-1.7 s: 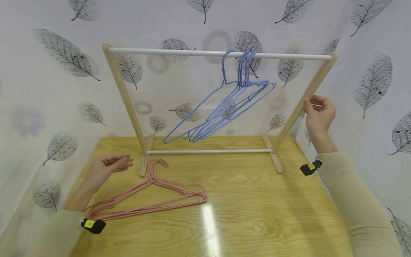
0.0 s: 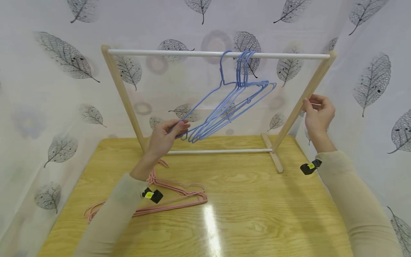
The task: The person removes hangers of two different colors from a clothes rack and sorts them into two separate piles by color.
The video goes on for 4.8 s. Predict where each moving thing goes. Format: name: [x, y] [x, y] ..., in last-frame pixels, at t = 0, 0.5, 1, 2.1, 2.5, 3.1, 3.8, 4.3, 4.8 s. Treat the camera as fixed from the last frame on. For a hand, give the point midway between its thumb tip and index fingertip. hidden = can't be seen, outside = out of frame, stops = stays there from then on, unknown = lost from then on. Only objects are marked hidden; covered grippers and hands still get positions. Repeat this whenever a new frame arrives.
blue wire hanger with small hooks: [215, 105] [208, 97] [192, 105] [199, 145] [220, 166] [253, 190] [267, 190] [268, 194] [268, 194]
left hand: [186, 122] [173, 118] [158, 129] [167, 165] [187, 181] [217, 197] [234, 192] [231, 185] [213, 171]

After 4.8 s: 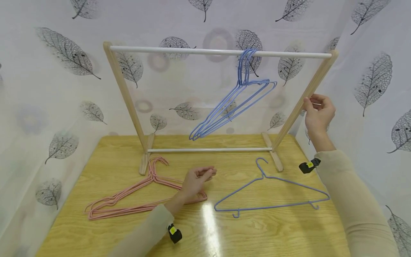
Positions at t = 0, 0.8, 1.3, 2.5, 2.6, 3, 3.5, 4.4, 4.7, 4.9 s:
blue notched wire hanger: [231, 105] [231, 105] [232, 105] [226, 100] [223, 96] [215, 96] [193, 105] [188, 116] [193, 132] [198, 139]
left hand: [213, 170] [188, 126] [202, 126] [200, 116] [198, 114] [186, 115] [169, 127] [162, 139] [167, 152] [173, 159]

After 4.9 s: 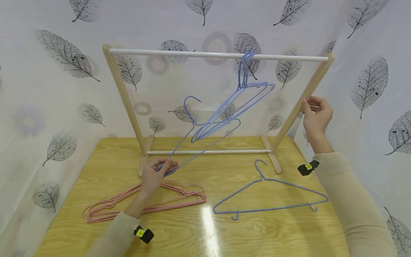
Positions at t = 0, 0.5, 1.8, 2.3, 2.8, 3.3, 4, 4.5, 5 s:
blue notched wire hanger: [197, 141] [217, 164] [267, 193] [266, 196] stops
left hand: [172, 161] [192, 178] [235, 197] [235, 194] [214, 170] [197, 146] [197, 127] [207, 126] [197, 123]

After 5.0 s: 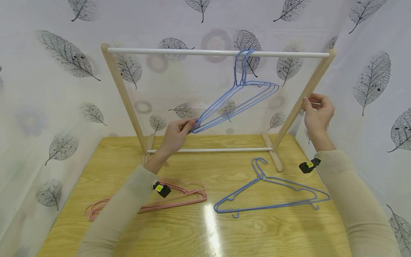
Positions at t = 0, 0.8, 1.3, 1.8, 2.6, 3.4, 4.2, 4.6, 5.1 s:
blue notched wire hanger: [232, 104] [221, 102] [216, 98] [205, 98] [189, 104] [175, 114] [209, 155] [232, 172] [258, 188]
left hand: [197, 121] [181, 118] [169, 113] [158, 114] [147, 123] [133, 137] [173, 171] [195, 182] [222, 192]

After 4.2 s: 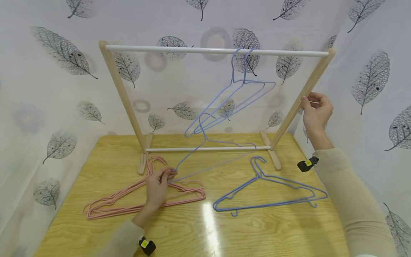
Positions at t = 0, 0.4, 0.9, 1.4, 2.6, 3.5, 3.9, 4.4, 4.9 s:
blue notched wire hanger: [209, 154] [232, 171] [257, 187] [264, 192] stops
blue wire hanger: [226, 102] [226, 102] [226, 102] [226, 102] [226, 102] [227, 103] [225, 99] [213, 93] [200, 116]
left hand: [172, 170] [194, 181] [221, 191] [229, 195] [197, 145] [200, 118] [197, 115] [180, 116] [171, 138]

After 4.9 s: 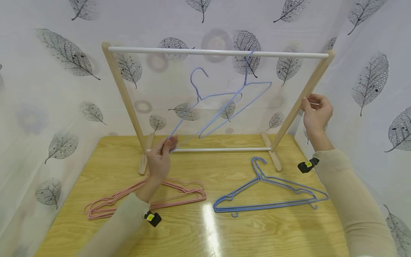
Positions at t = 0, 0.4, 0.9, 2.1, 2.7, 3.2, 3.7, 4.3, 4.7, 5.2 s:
blue wire hanger: [201, 117] [206, 142] [231, 165] [265, 194] stops
blue wire hanger: [238, 104] [238, 104] [238, 104] [238, 104] [238, 104] [238, 104] [238, 103] [247, 103] [242, 97] [242, 113]
left hand: [172, 139] [181, 158] [201, 178] [232, 194] [218, 169] [207, 138] [211, 123] [213, 118] [205, 114] [199, 128]

